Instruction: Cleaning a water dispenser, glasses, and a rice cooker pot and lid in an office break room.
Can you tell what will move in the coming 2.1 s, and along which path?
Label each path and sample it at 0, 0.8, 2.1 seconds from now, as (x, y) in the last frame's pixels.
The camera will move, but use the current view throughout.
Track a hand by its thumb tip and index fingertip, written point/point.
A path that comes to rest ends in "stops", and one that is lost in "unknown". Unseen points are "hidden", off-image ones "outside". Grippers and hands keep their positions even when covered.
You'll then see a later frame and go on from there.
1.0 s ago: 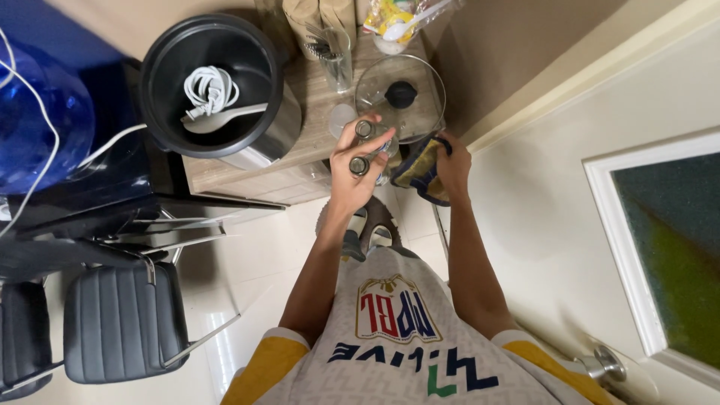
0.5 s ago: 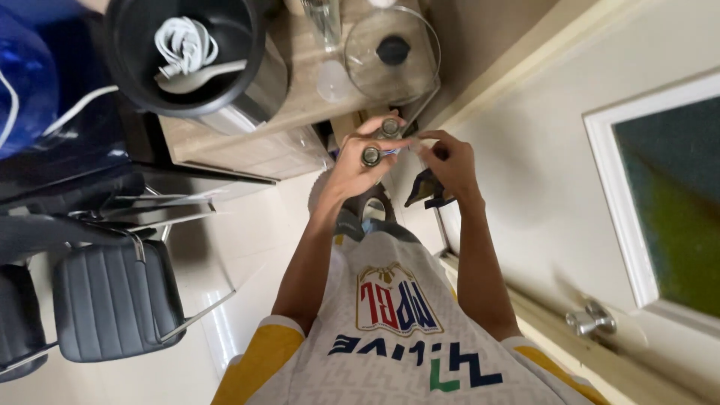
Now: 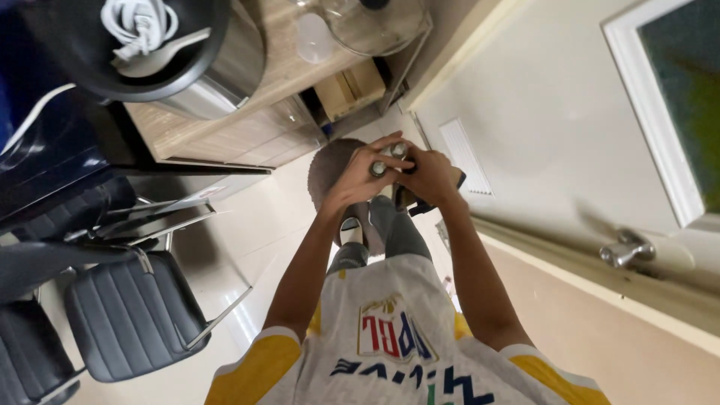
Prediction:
small clear glass bottle: (398, 152) (408, 135) (390, 131)
small clear glass bottle: (378, 169) (385, 144) (376, 137)
blue and yellow cleaning cloth: (428, 196) (418, 165) (399, 155)
left hand: (395, 179)/(412, 167) (398, 140)/(387, 131) (385, 145)/(374, 132)
right hand: (393, 176)/(404, 158) (404, 146)/(413, 130) (388, 139)/(392, 128)

